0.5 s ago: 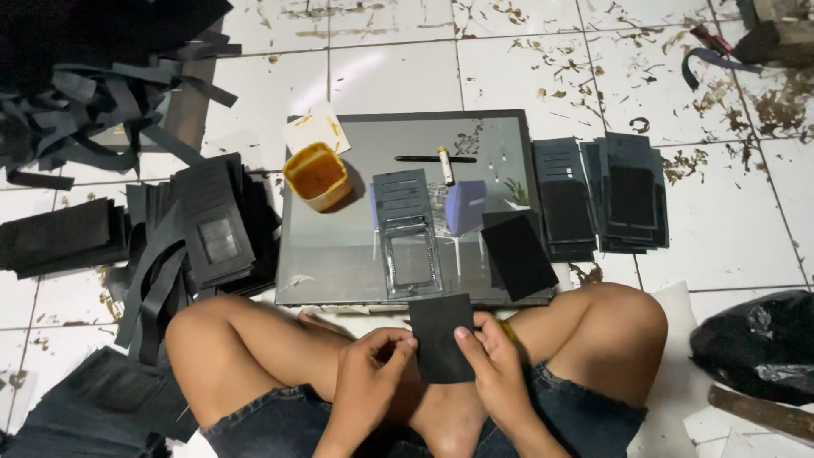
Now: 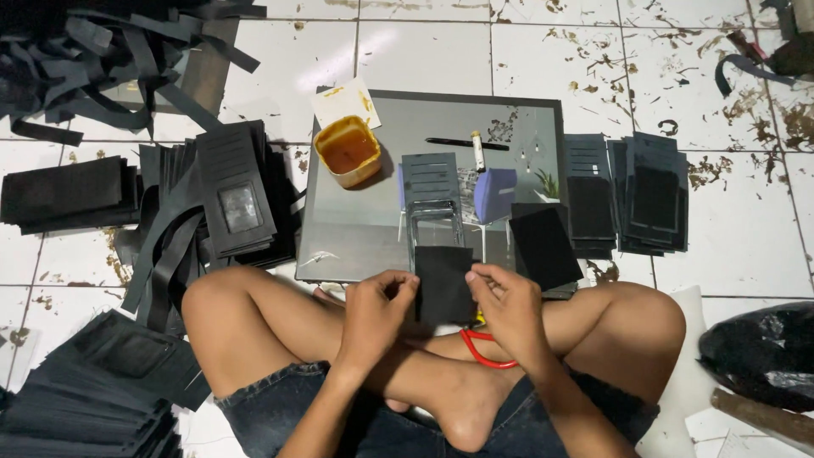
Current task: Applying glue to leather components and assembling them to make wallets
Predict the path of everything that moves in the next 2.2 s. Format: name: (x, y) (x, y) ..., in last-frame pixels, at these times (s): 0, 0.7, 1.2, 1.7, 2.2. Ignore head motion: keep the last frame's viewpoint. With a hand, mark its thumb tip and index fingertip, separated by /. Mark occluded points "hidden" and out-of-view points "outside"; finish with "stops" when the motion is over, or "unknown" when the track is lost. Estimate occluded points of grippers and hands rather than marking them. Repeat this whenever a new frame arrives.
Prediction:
black rectangular lining piece: (444, 284) (437, 253) stops
left hand: (413, 283)/(417, 286) (410, 254)/(405, 259) (411, 252)/(403, 266) stops
right hand: (469, 280)/(469, 272) (460, 245)/(461, 246) (458, 247)/(464, 253) stops

